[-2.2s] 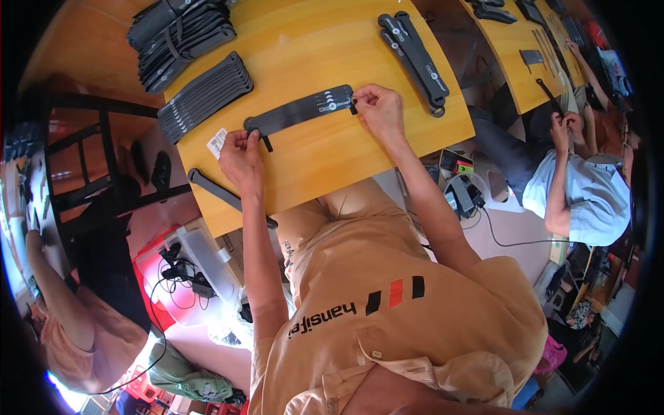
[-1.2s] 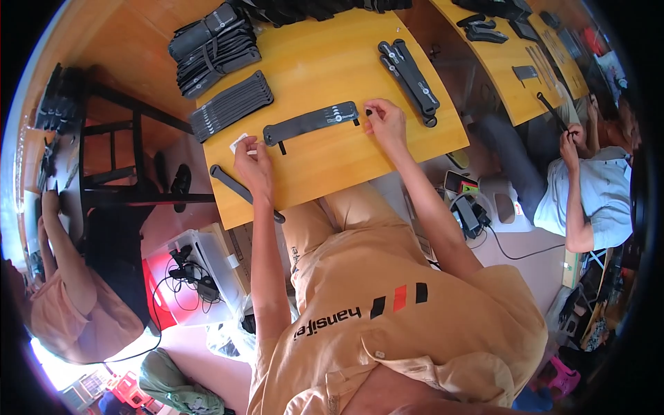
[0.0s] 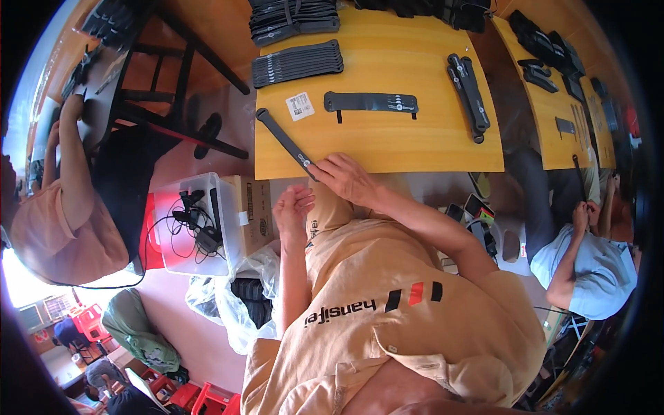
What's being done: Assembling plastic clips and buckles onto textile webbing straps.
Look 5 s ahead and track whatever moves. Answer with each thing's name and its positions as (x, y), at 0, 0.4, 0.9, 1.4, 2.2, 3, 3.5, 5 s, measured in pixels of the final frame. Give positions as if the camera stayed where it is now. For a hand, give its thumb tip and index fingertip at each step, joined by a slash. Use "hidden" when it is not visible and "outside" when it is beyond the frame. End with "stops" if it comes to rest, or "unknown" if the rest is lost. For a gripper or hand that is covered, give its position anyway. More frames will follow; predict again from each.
bunch of black hook-and-loop straps: (287, 143) (287, 148) (305, 151) (308, 145) (309, 137) (325, 144) (350, 154) (274, 244)
left hand: (289, 186)/(301, 186) (287, 182)/(298, 182) (324, 170)/(330, 170) (332, 166)/(333, 164) (348, 166)/(342, 158) (353, 192)/(355, 177) (360, 188)/(362, 195) (218, 251)/(208, 265)
right hand: (324, 181)/(311, 170) (317, 180)/(314, 161) (357, 182)/(350, 172) (363, 186)/(358, 179) (369, 179)/(365, 173) (364, 192)/(368, 186) (366, 200)/(368, 202) (459, 179)/(467, 190)

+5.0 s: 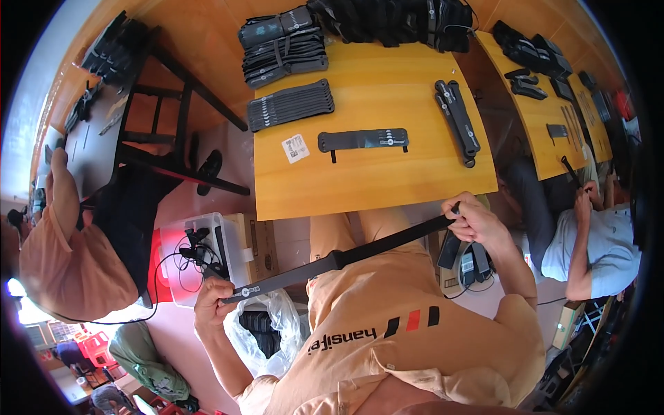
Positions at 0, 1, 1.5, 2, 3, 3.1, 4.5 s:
bunch of black hook-and-loop straps: (278, 281) (251, 208) (296, 187) (289, 181) stops
black strap with white logo: (399, 238) (426, 200) (419, 201) (390, 220) (364, 162) (363, 160) (361, 151)
left hand: (226, 289)/(217, 302) (242, 235)/(252, 244) (315, 215)/(329, 226) (396, 227)/(398, 205) (330, 165)/(329, 167) (328, 161)/(327, 164) (323, 150)/(317, 155)
right hand: (451, 207)/(459, 217) (472, 208)/(476, 211) (468, 193)/(462, 188) (420, 204)/(411, 196) (416, 158)/(415, 156) (414, 156)/(412, 154) (408, 150)/(407, 146)

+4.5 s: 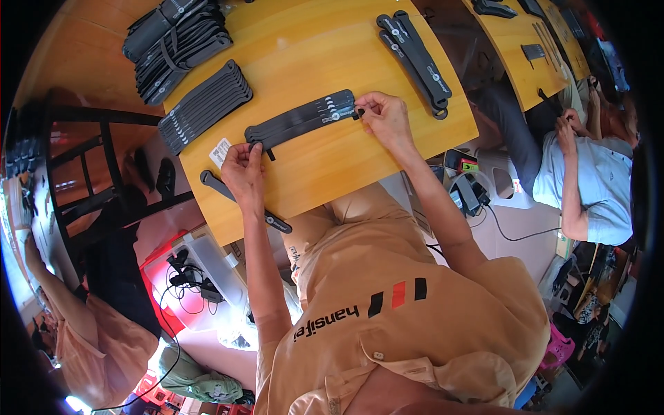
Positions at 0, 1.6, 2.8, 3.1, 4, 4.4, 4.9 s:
bunch of black hook-and-loop straps: (230, 193) (230, 193) (230, 193) (230, 193) (249, 199) (243, 188) (248, 201)
right hand: (361, 110)/(357, 105) (359, 108)/(360, 103) (358, 103)/(357, 100) (359, 107)/(357, 96) (312, 161)/(302, 123) (284, 224)/(279, 202) (307, 230)/(297, 224)

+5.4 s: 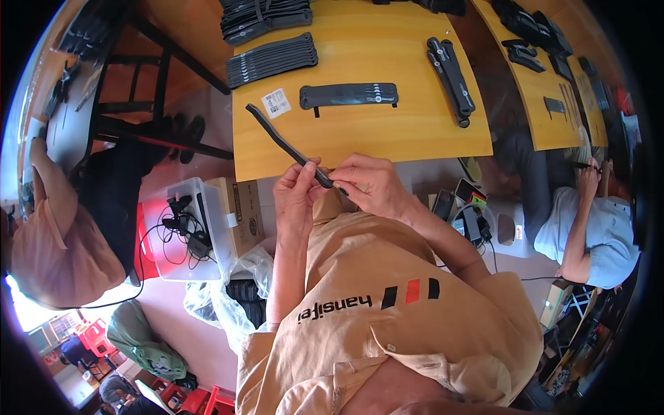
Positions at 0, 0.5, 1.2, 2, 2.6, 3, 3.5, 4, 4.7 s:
bunch of black hook-and-loop straps: (287, 147) (282, 142) (287, 140) (318, 143) (322, 157) (334, 201) (284, 226) (224, 175) (263, 146)
black strap with white logo: hidden hidden hidden hidden hidden (366, 191) (401, 160) (448, 173) (421, 170)
left hand: (308, 164)/(316, 159) (315, 163)/(316, 160) (320, 159)/(322, 157) (333, 184)/(335, 202) (330, 203)/(332, 222) (290, 240)/(281, 264) (237, 260)/(228, 275) (203, 220)/(208, 241) (276, 181)/(284, 180)
right hand: (341, 183)/(333, 176) (343, 184)/(339, 179) (345, 173)/(343, 169) (342, 181)/(338, 184) (341, 214)/(347, 207) (392, 181)/(395, 191) (455, 131)/(456, 148) (505, 131)/(508, 144) (468, 158)/(463, 145)

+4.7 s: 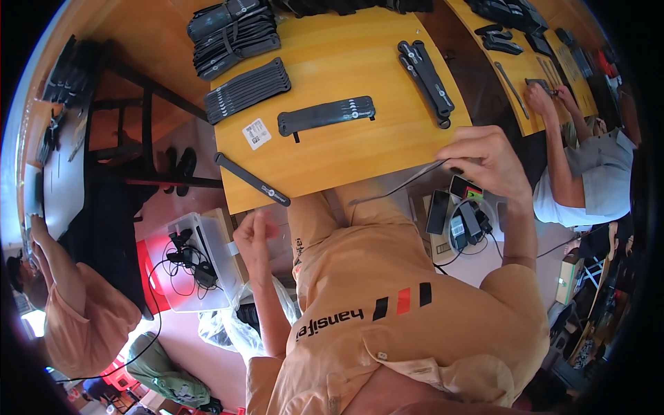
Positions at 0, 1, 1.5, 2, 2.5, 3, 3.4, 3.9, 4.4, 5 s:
black strap with white logo: (400, 186) (329, 129) (328, 127) stops
left hand: (266, 212)/(274, 209) (288, 141)/(285, 144) (286, 140)/(282, 142) (286, 138)/(282, 141) (284, 136)/(281, 140) (284, 138)/(281, 141) (285, 137)/(281, 141) (285, 137)/(281, 140) (284, 139)/(279, 142) (282, 135)/(276, 138)
right hand: (447, 166)/(440, 154) (375, 123)/(375, 118) (378, 123)/(375, 118) (382, 125)/(376, 117) (382, 124)/(376, 114) (380, 123)/(376, 115) (380, 122)/(377, 115) stops

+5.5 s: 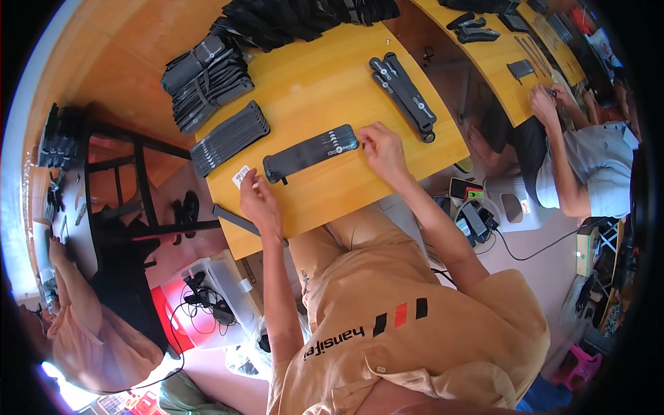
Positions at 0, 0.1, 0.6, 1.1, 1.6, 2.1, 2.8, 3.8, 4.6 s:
bunch of black hook-and-loop straps: (246, 224) (246, 224) (246, 224) (246, 224) (246, 224) (246, 222) (260, 230) (272, 225) (282, 238)
left hand: (269, 179)/(257, 170) (287, 177)/(269, 159) (314, 179)/(293, 156) (340, 213)/(336, 192) (340, 240)/(330, 224) (266, 268)/(266, 264) (286, 240)/(296, 228) (315, 238)/(311, 224) (319, 251)/(317, 267)
right hand: (365, 144)/(361, 135) (356, 153)/(349, 138) (348, 164)/(343, 144) (334, 209)/(315, 183) (328, 237)/(299, 221) (281, 245)/(276, 227) (319, 245)/(312, 238) (333, 244)/(332, 242) (328, 253)/(326, 251)

